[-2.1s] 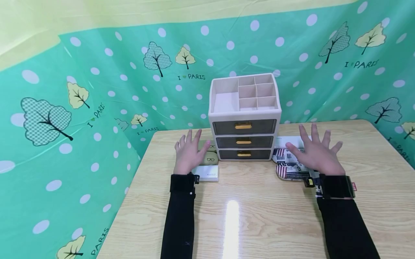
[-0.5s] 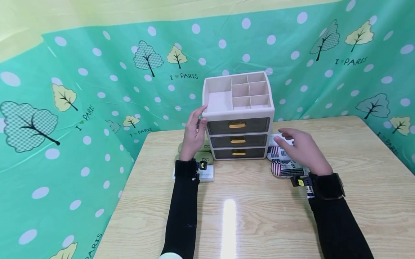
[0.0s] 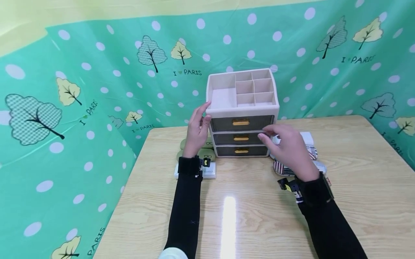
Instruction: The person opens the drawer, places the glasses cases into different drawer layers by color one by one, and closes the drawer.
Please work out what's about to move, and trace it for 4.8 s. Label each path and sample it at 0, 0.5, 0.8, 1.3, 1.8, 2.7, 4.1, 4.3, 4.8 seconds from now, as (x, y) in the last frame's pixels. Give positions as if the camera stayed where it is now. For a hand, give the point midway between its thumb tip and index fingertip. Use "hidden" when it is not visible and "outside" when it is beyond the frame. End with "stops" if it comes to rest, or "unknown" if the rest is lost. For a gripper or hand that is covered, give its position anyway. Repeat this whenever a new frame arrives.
translucent gray drawer with gold handle: (241, 123) (241, 123) (241, 123) (240, 123) (239, 123) (240, 126) (242, 135) (242, 136) (243, 138)
right hand: (261, 134) (242, 128) (242, 126) (238, 123) (236, 122) (236, 127) (236, 141) (237, 143) (238, 146)

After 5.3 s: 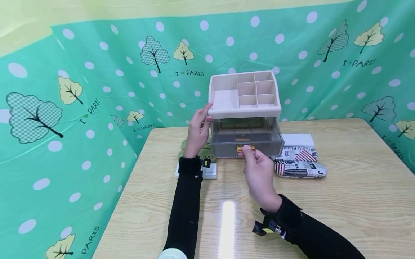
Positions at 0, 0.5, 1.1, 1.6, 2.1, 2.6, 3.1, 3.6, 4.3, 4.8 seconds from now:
right hand: (241, 151) (238, 160) (241, 163) (240, 171) (228, 186) (247, 178) (271, 169) (285, 172) (293, 173) (295, 175)

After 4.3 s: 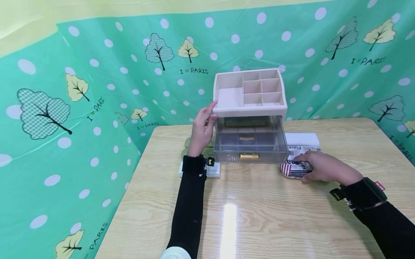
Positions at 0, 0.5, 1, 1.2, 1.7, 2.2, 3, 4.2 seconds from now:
newspaper-print glasses case: (303, 169) (304, 171) (309, 156) (316, 144) (323, 121) (310, 109) (259, 118) (249, 138)
right hand: (297, 172) (298, 174) (305, 160) (313, 149) (322, 125) (308, 112) (253, 121) (239, 143)

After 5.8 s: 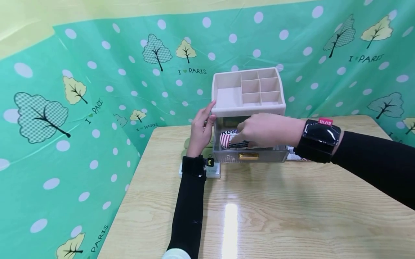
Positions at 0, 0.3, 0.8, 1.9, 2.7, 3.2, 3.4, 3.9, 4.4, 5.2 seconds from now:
newspaper-print glasses case: (246, 140) (247, 138) (247, 130) (247, 126) stops
right hand: (241, 147) (246, 144) (246, 137) (249, 136) (262, 114) (279, 104) (285, 101) (289, 122) (288, 143) (290, 155)

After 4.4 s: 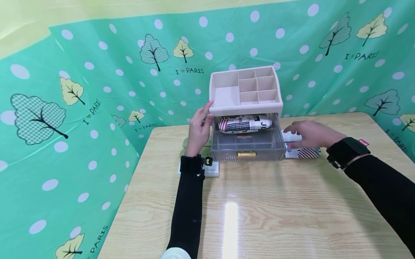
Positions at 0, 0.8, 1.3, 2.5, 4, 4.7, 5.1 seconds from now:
newspaper-print glasses case: (300, 152) (298, 151) (305, 145) (274, 91) (245, 138) (246, 142) (246, 142)
right hand: (286, 142) (288, 153) (296, 145) (272, 93) (234, 142) (238, 145) (240, 143)

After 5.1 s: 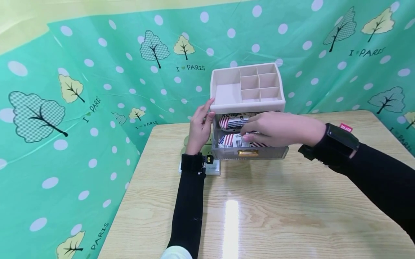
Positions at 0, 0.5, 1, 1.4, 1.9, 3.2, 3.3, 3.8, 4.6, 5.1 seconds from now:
translucent gray drawer with gold handle: (248, 151) (248, 151) (246, 148) (247, 148) (246, 144) (244, 128) (244, 127) (243, 121) stops
right hand: (242, 142) (242, 156) (245, 153) (243, 154) (243, 151) (243, 129) (242, 128) (241, 121) (240, 116) (252, 122)

